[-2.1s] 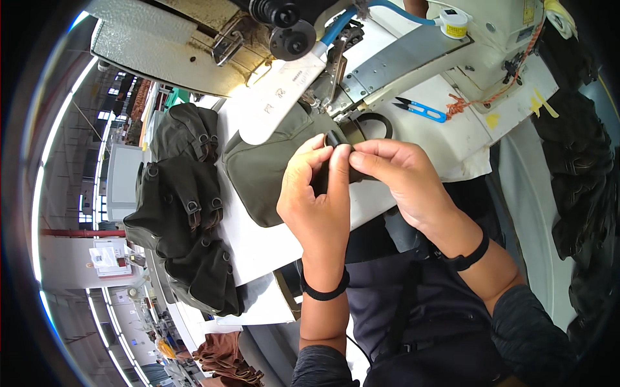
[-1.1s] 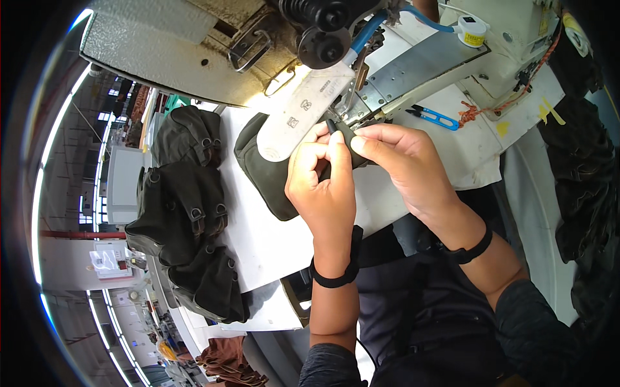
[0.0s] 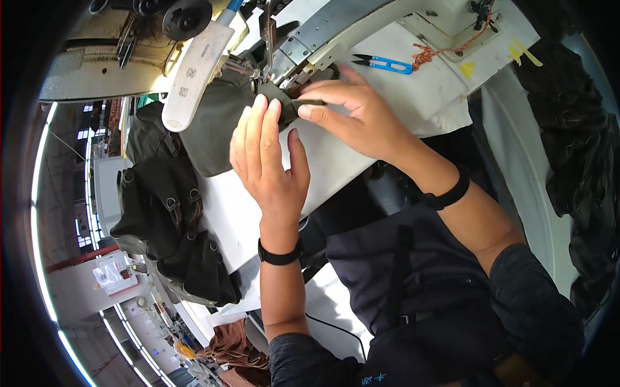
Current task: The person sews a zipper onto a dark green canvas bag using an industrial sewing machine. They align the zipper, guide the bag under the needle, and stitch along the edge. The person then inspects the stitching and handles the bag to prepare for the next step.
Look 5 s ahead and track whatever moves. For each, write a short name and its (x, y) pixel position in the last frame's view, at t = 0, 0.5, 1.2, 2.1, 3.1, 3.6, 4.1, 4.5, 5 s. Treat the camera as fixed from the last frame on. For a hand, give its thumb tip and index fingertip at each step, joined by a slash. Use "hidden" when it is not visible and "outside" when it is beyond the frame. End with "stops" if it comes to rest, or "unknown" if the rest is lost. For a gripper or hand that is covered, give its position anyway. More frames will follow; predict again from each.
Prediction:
dark green canvas zipper bag: (221, 121) (226, 124) (216, 126) (199, 118) (204, 105) (205, 103) (205, 105) (207, 116) (190, 98)
left hand: (292, 129)/(274, 101) (301, 132)/(280, 108) (292, 125)/(274, 91) (272, 119)/(269, 94) (270, 122)/(267, 91) (272, 122)/(267, 93) (275, 121)/(265, 88) (274, 115)/(270, 90) (314, 107)/(259, 83)
right hand: (304, 113)/(299, 100) (303, 111)/(319, 117) (293, 86)/(290, 94) (291, 38)/(286, 56) (291, 62)/(297, 54) (289, 59)/(294, 54) (284, 56)/(291, 53) (285, 55)/(291, 49) (288, 61)/(300, 63)

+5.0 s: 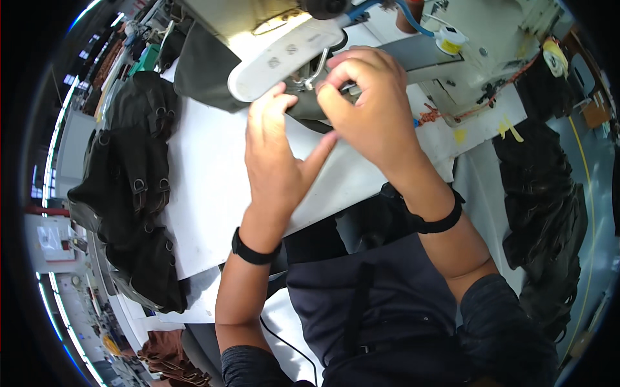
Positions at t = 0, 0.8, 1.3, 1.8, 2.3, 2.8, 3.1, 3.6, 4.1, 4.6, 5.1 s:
dark green canvas zipper bag: (218, 77) (325, 47) (321, 53) (313, 56) (315, 67) (316, 64) (314, 65) (310, 65) stops
left hand: (329, 134)/(294, 93) (301, 114)/(295, 93) (294, 119)/(294, 100) (285, 123)/(294, 100) (302, 130)/(307, 115) (300, 128)/(298, 106) (298, 121)/(297, 102) (290, 113)/(291, 107) (294, 111)/(290, 97) (279, 96)/(279, 92) (296, 105)/(290, 98)
right hand: (328, 83)/(338, 89) (312, 63)/(326, 62) (322, 70)/(334, 73) (312, 75)/(332, 70) (323, 122)/(306, 119) (315, 124)/(304, 133) (313, 117)/(299, 126) (305, 111)/(300, 126) (308, 115)/(306, 129) (307, 118)/(309, 132) (310, 122)/(315, 134)

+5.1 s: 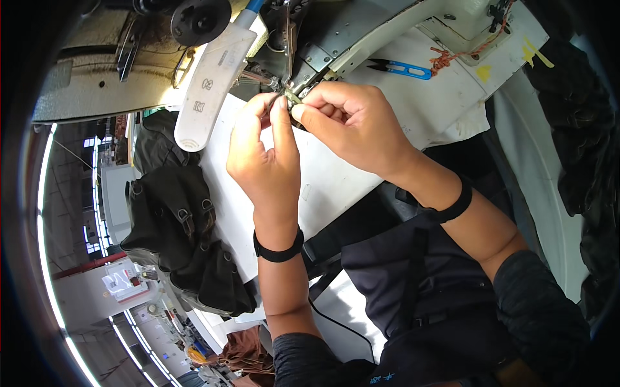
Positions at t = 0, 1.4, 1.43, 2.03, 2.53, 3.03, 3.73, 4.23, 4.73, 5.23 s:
dark green canvas zipper bag: (279, 60) (280, 66) (278, 65) (303, 49) (305, 46) (302, 45) (308, 37) (307, 38) (291, 46) (283, 49)
left hand: (285, 102)/(276, 98) (292, 127)/(291, 108) (293, 127)/(291, 108) (303, 121)/(293, 108) (301, 120)/(296, 110) (298, 117)/(287, 109) (294, 111)/(288, 102) (287, 105)/(282, 95) (280, 105)/(278, 97) (279, 104)/(275, 96)
right hand: (305, 113)/(316, 123) (313, 112)/(305, 131) (313, 112)/(305, 132) (323, 112)/(307, 120) (319, 90)/(314, 111) (302, 106)/(304, 112) (303, 96)/(303, 105) (307, 94)/(306, 104) (318, 57)/(312, 64) (288, 65)/(296, 80)

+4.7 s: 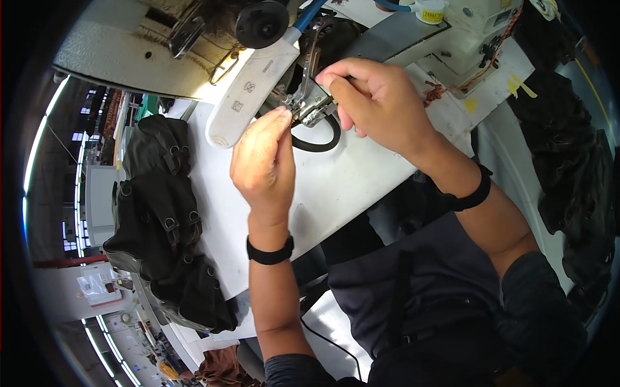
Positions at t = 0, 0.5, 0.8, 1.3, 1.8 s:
dark green canvas zipper bag: (305, 68) (298, 70) (294, 74) (322, 53) (327, 46)
right hand: (330, 81)/(322, 88) (304, 85)/(307, 101) (306, 89)/(313, 104) stops

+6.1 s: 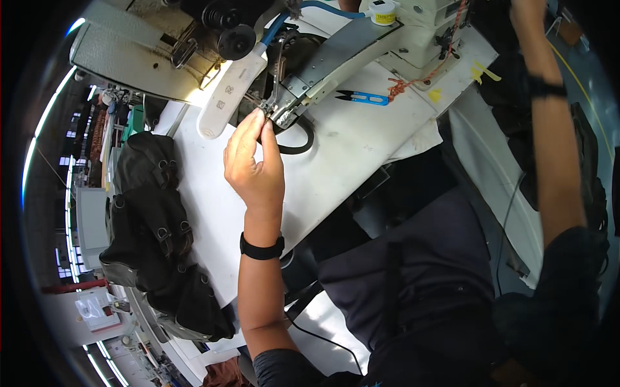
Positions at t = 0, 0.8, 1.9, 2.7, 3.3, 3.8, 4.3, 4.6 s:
dark green canvas zipper bag: (286, 68) (266, 86) (288, 207) (291, 206) (293, 211) (291, 213) (288, 209) (283, 201)
left hand: (268, 125)/(263, 114) (223, 130)/(224, 102) (256, 117)/(262, 116) (265, 121)/(269, 121) (267, 120)/(272, 119) (264, 116)/(271, 113) (261, 111)/(266, 105) (253, 103)/(261, 93)

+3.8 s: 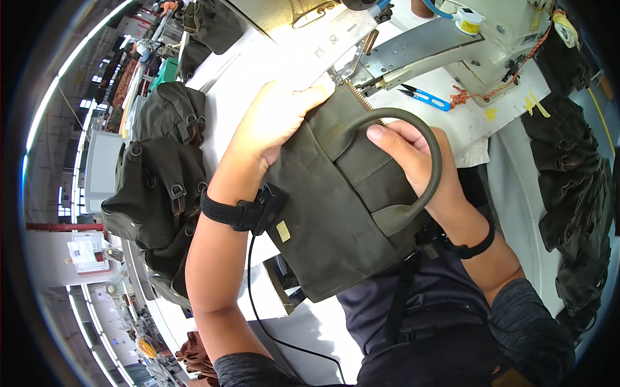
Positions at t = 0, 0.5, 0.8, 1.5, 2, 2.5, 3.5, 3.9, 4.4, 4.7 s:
dark green canvas zipper bag: (334, 198) (333, 194) (327, 184) (340, 181) (343, 197) (344, 188) (345, 187) (349, 187) (358, 204) (345, 199)
left hand: (328, 88)/(334, 88) (326, 82)/(330, 77) (317, 71)/(325, 64) (309, 60)/(309, 53) (398, 244)/(401, 227) (376, 225)/(390, 216) (377, 216)/(390, 209) (382, 229)/(392, 218) (354, 185)/(354, 141) (291, 211)/(280, 201)
right hand: (374, 131)/(381, 151) (380, 145)/(408, 175) (371, 128)/(400, 157) (418, 172)/(414, 176) (413, 195)/(414, 209) (406, 193)/(402, 211) (397, 194)/(395, 206) (401, 197)/(401, 219) (396, 205)/(402, 228) (402, 201)/(402, 229)

